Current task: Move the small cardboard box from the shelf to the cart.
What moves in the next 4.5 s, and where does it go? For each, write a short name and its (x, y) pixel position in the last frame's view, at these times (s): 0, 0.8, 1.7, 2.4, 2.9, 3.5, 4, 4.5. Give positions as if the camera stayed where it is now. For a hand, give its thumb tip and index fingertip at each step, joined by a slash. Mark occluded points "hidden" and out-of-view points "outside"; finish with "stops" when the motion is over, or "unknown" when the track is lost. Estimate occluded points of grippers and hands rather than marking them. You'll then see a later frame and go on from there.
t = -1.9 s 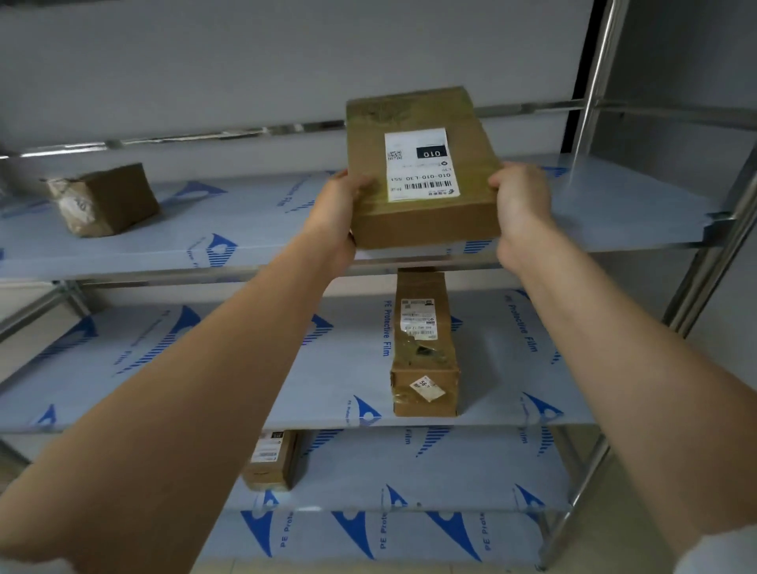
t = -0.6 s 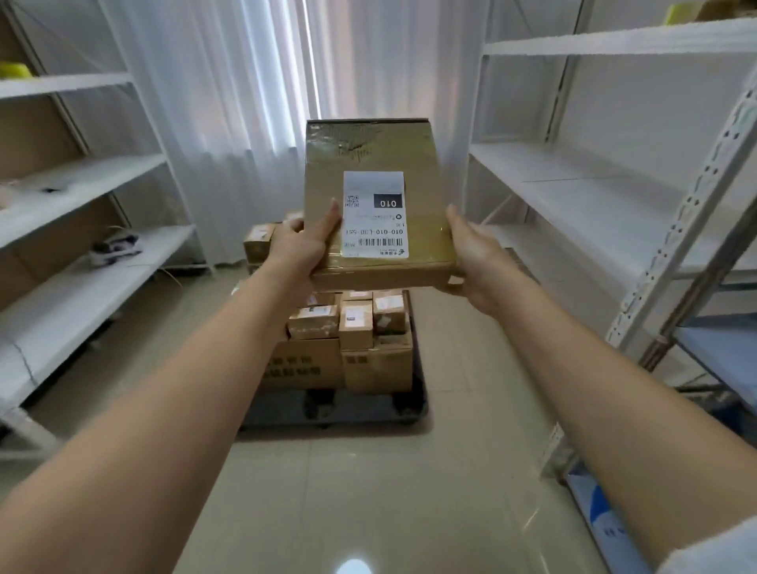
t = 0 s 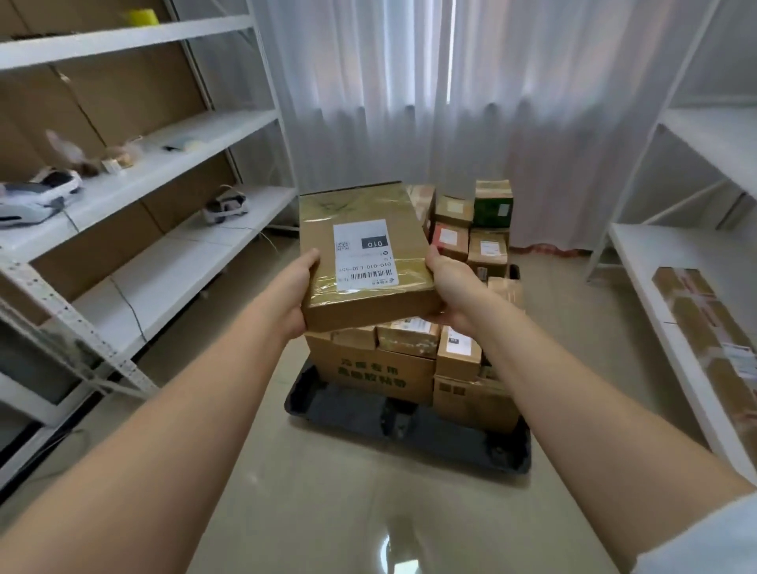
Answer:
flat cardboard box with 010 label: (364, 254) (432, 251) (484, 260) (466, 283) (460, 279) (461, 286) (464, 284) (467, 272)
left hand: (321, 253)/(339, 269) (407, 252)/(404, 261) (447, 264)/(449, 267) (442, 283)/(440, 283) (448, 289)/(436, 284) (457, 302)/(452, 301) (452, 303)/(451, 303) (449, 289)/(455, 288)
right hand: (431, 246)/(414, 267) (469, 252)/(461, 264) (502, 273)/(501, 274) (486, 298)/(495, 298) (484, 297)/(487, 299) (481, 312)/(485, 309) (487, 313)/(485, 306) (489, 297)/(489, 295)

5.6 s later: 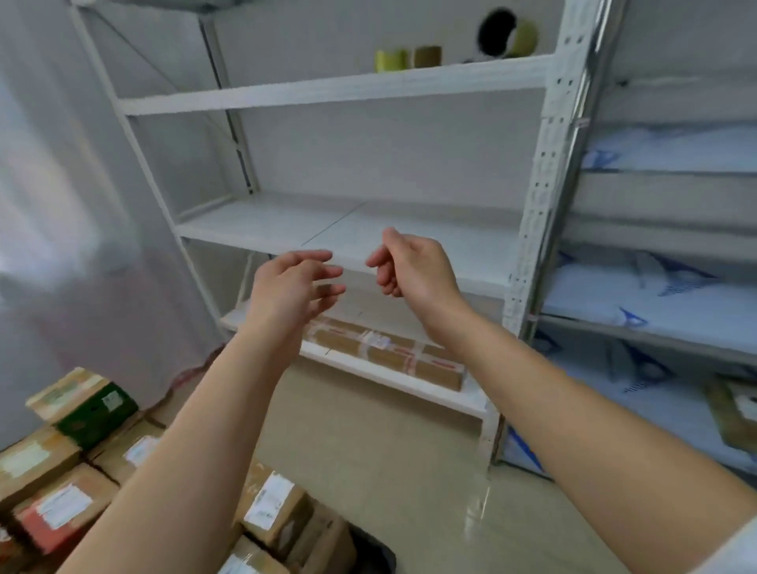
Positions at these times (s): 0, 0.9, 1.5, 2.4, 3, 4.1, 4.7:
long taped cardboard box: (736, 412) (736, 412) (736, 412) outside outside (465, 459) outside
left hand: (312, 272)/(329, 259) outside outside outside outside (439, 483)/(434, 475) outside
right hand: (390, 232)/(371, 268) outside outside outside outside (474, 411)/(441, 413) outside

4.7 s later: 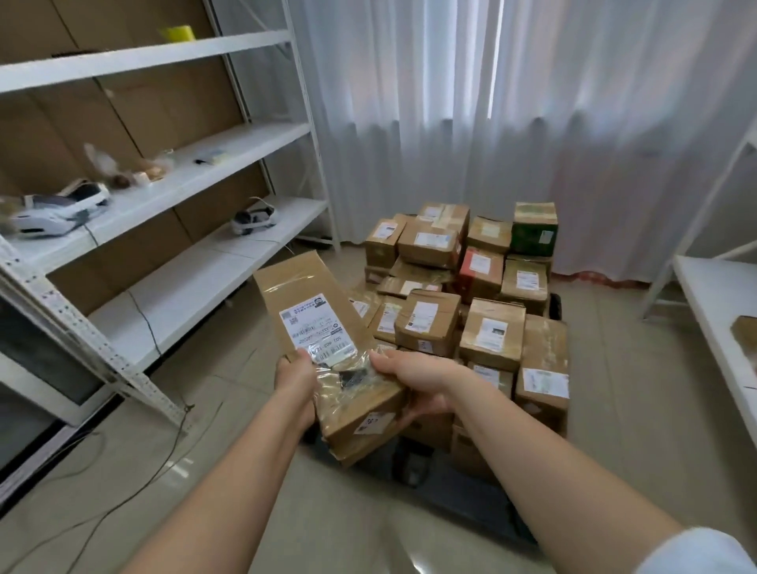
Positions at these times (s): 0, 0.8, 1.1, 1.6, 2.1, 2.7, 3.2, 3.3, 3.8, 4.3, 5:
long taped cardboard box: (331, 353) (261, 266) (243, 240) (242, 217) (275, 197) (328, 172) (370, 169) (375, 174) (397, 203) (404, 246) (418, 259)
left hand: (299, 347)/(309, 353) (251, 264)/(252, 265) (234, 231)/(237, 238) (233, 212)/(237, 215) (267, 189)/(266, 193) (328, 163)/(326, 170) (371, 161)/(372, 175) (376, 165)/(377, 178) (398, 190)/(399, 203) (408, 230)/(403, 240) (415, 239)/(425, 239)
right hand: (367, 355)/(368, 362) (280, 265)/(281, 277) (259, 238)/(261, 252) (250, 219)/(249, 229) (282, 198)/(284, 208) (332, 171)/(334, 179) (359, 166)/(375, 185) (364, 171)/(379, 189) (386, 188)/(405, 212) (401, 233)/(409, 252) (412, 252)/(420, 264)

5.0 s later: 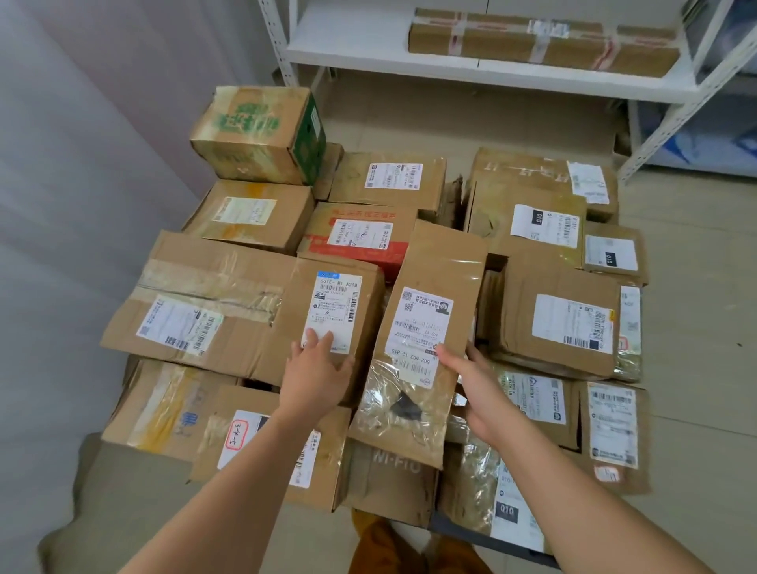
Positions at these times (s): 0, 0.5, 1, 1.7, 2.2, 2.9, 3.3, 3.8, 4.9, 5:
long taped cardboard box: (421, 341) (426, 336) (440, 334) (463, 332) (426, 333) (411, 356) (405, 351) (405, 352) stops
left hand: (350, 352)/(327, 330) (353, 374)/(328, 327) (377, 369)/(330, 342) (377, 374)/(327, 331) (367, 364)/(326, 332) (360, 344)/(326, 335) (383, 365)/(326, 334) (380, 365)/(326, 334) (342, 372)/(315, 355) (330, 380)/(306, 363)
right hand: (433, 350)/(442, 333) (441, 346)/(449, 331) (458, 346)/(459, 334) (481, 341)/(481, 331) (448, 340)/(452, 329) (431, 366)/(442, 349) (424, 362)/(440, 344) (414, 365)/(440, 343) (450, 352)/(470, 318) (453, 353)/(469, 316)

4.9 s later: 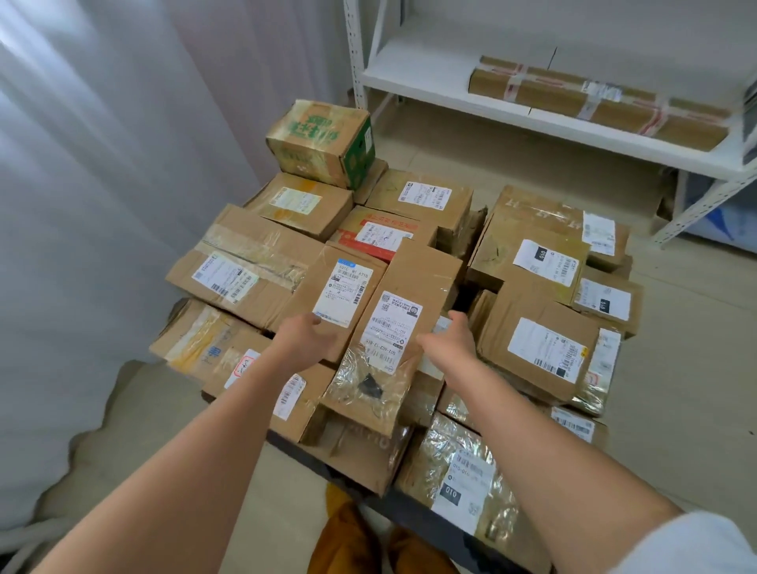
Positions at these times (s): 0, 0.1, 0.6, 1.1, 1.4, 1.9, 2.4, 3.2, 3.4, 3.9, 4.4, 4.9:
left hand: (334, 329)/(318, 315) (323, 329)/(310, 316) (311, 381)/(309, 360) outside outside outside outside outside outside outside outside outside
right hand: (421, 334)/(446, 314) (421, 333)/(444, 311) (437, 370)/(432, 347) outside outside outside outside outside outside outside outside outside

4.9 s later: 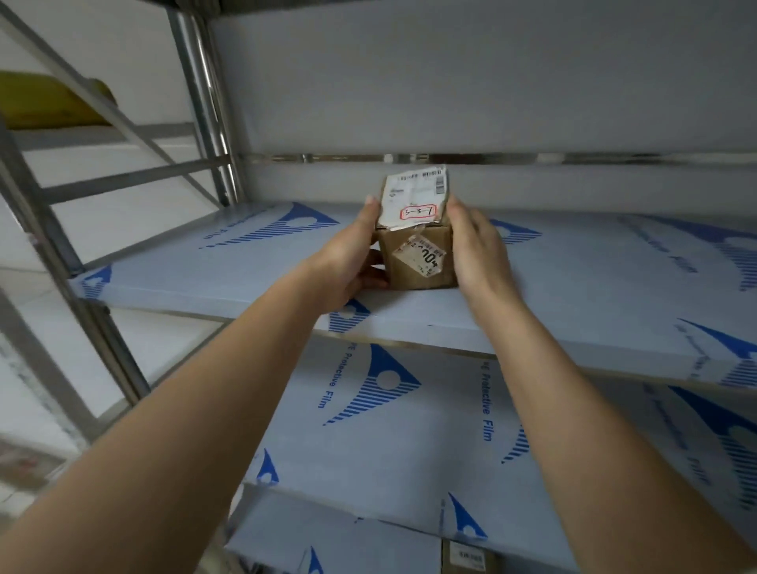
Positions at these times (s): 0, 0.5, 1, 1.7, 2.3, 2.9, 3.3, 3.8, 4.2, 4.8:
small cardboard box with red-marked label: (415, 227) (358, 250) outside hidden hidden hidden hidden hidden hidden hidden
left hand: (377, 195)/(412, 237) (340, 253)/(343, 277) outside unknown
right hand: (452, 197)/(435, 208) (408, 246)/(380, 243) outside unknown

